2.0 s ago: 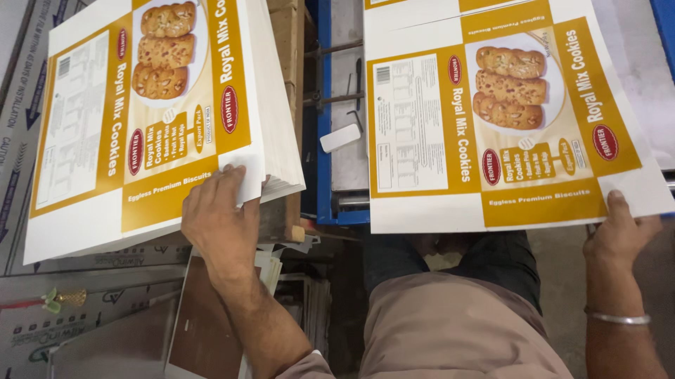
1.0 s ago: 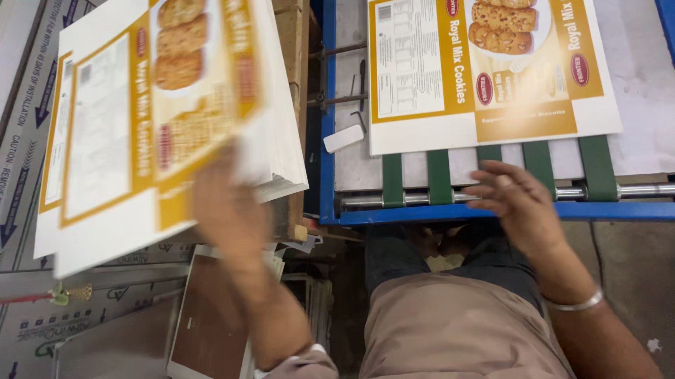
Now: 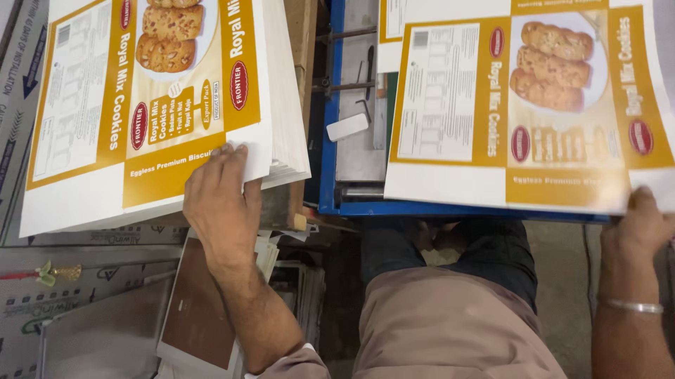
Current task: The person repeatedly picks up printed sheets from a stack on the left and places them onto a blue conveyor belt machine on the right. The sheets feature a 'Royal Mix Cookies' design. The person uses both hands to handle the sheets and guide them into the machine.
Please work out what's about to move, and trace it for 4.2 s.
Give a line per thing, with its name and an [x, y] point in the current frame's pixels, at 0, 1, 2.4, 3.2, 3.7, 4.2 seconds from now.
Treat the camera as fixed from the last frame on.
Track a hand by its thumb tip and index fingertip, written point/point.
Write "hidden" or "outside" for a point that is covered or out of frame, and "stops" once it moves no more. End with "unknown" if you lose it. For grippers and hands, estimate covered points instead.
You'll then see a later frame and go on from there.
printed cookie box sheet: [529, 97] [512, 99] [390, 37] [390, 37] hidden hidden
printed cookie box sheet: [148, 86] [150, 86] [527, 77] [508, 141] [509, 100] [500, 67]
printed cookie box sheet: hidden hidden [145, 85] [144, 81] [143, 85] [123, 95]
left hand: [256, 172]/[243, 148] [256, 182]/[240, 154] [262, 170]/[247, 143] [262, 166]/[242, 151] [263, 169]/[243, 154] [171, 156]/[168, 142]
right hand: [640, 190]/[651, 183] [616, 182]/[618, 173] [636, 165]/[650, 156] [624, 246]/[648, 228] [614, 194]/[610, 184] [553, 202]/[545, 193]

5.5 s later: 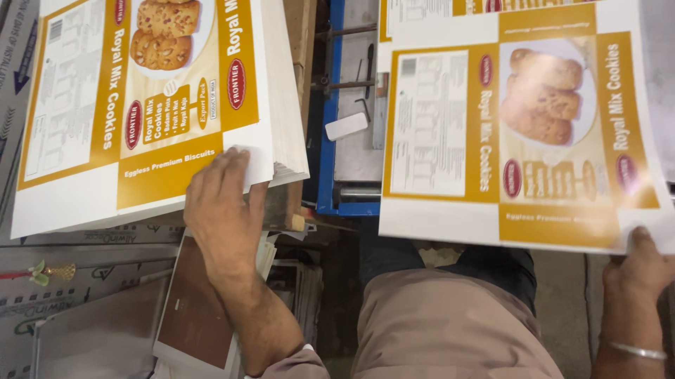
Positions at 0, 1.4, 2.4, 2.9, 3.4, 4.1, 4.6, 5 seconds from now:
printed cookie box sheet: [519, 126] [509, 68] [509, 68] [509, 68] hidden hidden hidden hidden
printed cookie box sheet: [141, 86] [119, 99] [521, 84] [514, 153] [518, 126] [533, 66] stops
printed cookie box sheet: hidden [217, 121] [132, 98] [150, 86] [148, 92] [149, 94] [304, 121] [489, 86]
left hand: [260, 181]/[241, 153] [165, 153]/[161, 129] [248, 178]/[239, 151] [253, 174]/[240, 152] [251, 172]/[234, 156] [229, 197]/[229, 154] [473, 257]/[459, 195] [281, 183]/[241, 144]
right hand: [634, 231]/[652, 212] [573, 206]/[565, 195] [649, 161]/[629, 141] [627, 275]/[642, 259] [633, 219]/[651, 208] [586, 208]/[576, 201] [471, 187]/[457, 165] [616, 170]/[638, 148]

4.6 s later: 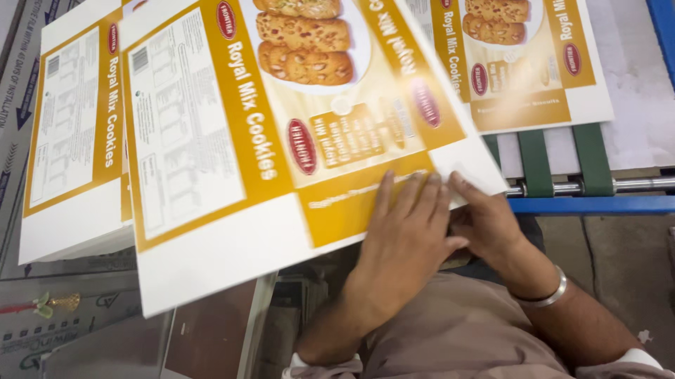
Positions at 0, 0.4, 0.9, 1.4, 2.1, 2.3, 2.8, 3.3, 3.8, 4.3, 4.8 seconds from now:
printed cookie box sheet: [290, 116] [464, 79] [492, 131] [496, 128] [424, 88] [424, 88] [424, 88] [424, 88] [424, 88] [424, 88] hidden
printed cookie box sheet: [84, 121] [84, 121] [141, 101] [142, 97] [133, 107] [116, 119] [287, 106] [495, 75] [506, 134] [497, 125] [491, 83]
printed cookie box sheet: hidden hidden hidden hidden hidden hidden [74, 153] [74, 153] [138, 105] stops
left hand: [462, 242]/[444, 183] [277, 183]/[237, 148] [256, 177]/[230, 153] [256, 173]/[230, 148] [259, 181]/[233, 153] [215, 170]/[205, 145] [442, 210]/[423, 161] [254, 173]/[230, 146] [243, 184]/[226, 161] [242, 191]/[227, 168] [248, 198]/[226, 168]
right hand: [459, 178]/[445, 158] [601, 156]/[620, 134] [627, 230]/[636, 210] [619, 218]/[638, 203] [596, 199]/[591, 194] [584, 201]/[576, 198] [448, 168]/[434, 140] [590, 145]/[591, 125] [610, 233]/[616, 213] [600, 218]/[615, 205] [574, 177]/[567, 171]

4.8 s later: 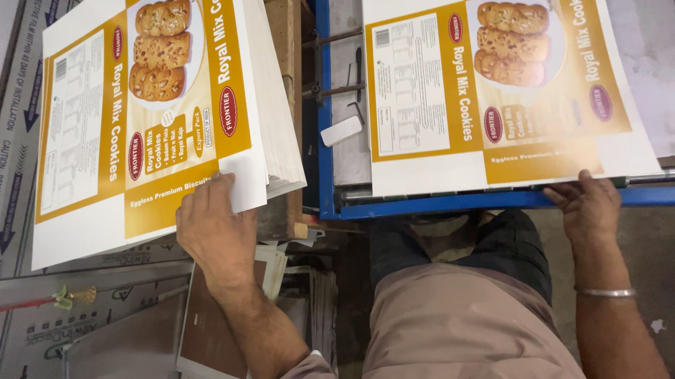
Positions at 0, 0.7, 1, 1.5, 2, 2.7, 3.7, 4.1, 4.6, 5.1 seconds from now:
printed cookie box sheet: [498, 78] [489, 47] [489, 47] [489, 47] [489, 47] hidden hidden hidden hidden hidden
printed cookie box sheet: [145, 116] [260, 127] [355, 108] [520, 92] [499, 140] [496, 86] [475, 54] stops
printed cookie box sheet: hidden [72, 136] [72, 136] [140, 117] [145, 110] [139, 112] [254, 135] [385, 97] [504, 109] [498, 109]
printed cookie box sheet: hidden hidden hidden hidden hidden hidden [65, 144] [65, 144] [136, 111] [142, 109]
left hand: [253, 204]/[229, 175] [418, 208]/[405, 173] [374, 230]/[346, 184] [253, 191]/[242, 168] [250, 189]/[241, 167] [253, 192]/[239, 170] [416, 216]/[411, 182] [327, 220]/[292, 182] [248, 190]/[232, 166] [241, 190]/[227, 171]
right hand: [585, 172]/[577, 165] [451, 187]/[433, 169] [531, 151]/[536, 126] [633, 177]/[645, 165] [620, 243]/[637, 223] [605, 172]/[600, 166] [447, 205]/[427, 179] [559, 149]/[569, 125] [623, 202]/[643, 181] [615, 198]/[634, 180]

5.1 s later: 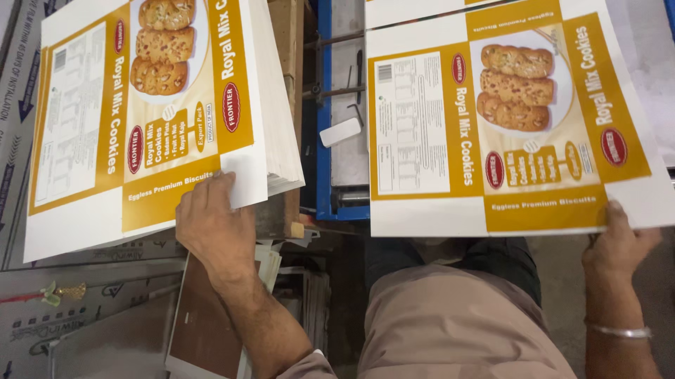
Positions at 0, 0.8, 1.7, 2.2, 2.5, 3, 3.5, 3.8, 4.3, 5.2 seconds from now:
printed cookie box sheet: [501, 118] outside outside outside outside outside outside outside outside hidden
printed cookie box sheet: [145, 109] [136, 116] [471, 72] [498, 139] [503, 142] [498, 98] [497, 38] stops
printed cookie box sheet: hidden [222, 136] [222, 136] [136, 109] [141, 106] [148, 114] [141, 105] [158, 85] [392, 87] [522, 138]
printed cookie box sheet: hidden hidden hidden hidden hidden hidden hidden hidden [177, 80] [160, 93]
left hand: [242, 193]/[230, 174] [173, 176]/[167, 162] [261, 185]/[224, 157] [252, 184]/[229, 173] [245, 185]/[228, 168] [257, 180]/[232, 170] [232, 203]/[213, 172] [235, 189]/[234, 147] [358, 233]/[334, 186] [238, 181]/[230, 171]
right hand: [611, 207]/[629, 190] [547, 191]/[535, 183] [596, 151]/[618, 135] [616, 241]/[636, 219] [622, 245]/[635, 230] [612, 177]/[614, 170] [565, 191]/[555, 183] [500, 183]/[484, 169] [553, 149]/[552, 135] [637, 243]/[647, 233]

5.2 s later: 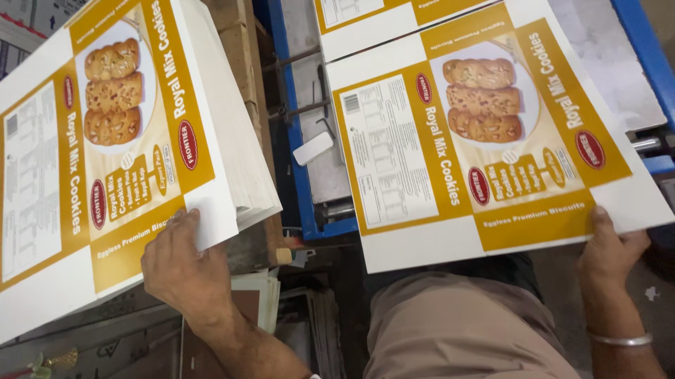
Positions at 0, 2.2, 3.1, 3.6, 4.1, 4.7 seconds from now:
printed cookie box sheet: [469, 135] outside outside outside outside hidden
printed cookie box sheet: [103, 158] [94, 123] [491, 106] [428, 88] [405, 34] [405, 34]
printed cookie box sheet: hidden hidden [53, 179] [53, 179] [53, 185] [198, 149]
left hand: [205, 224]/[195, 216] [245, 213]/[222, 181] [439, 363]/[430, 291] [224, 235]/[182, 205] [207, 255]/[179, 221] [396, 241]/[372, 195]
right hand: [596, 211]/[602, 200] outside [564, 190]/[571, 175] [530, 132]/[538, 117] [519, 125]/[515, 123] [407, 187]/[389, 167]

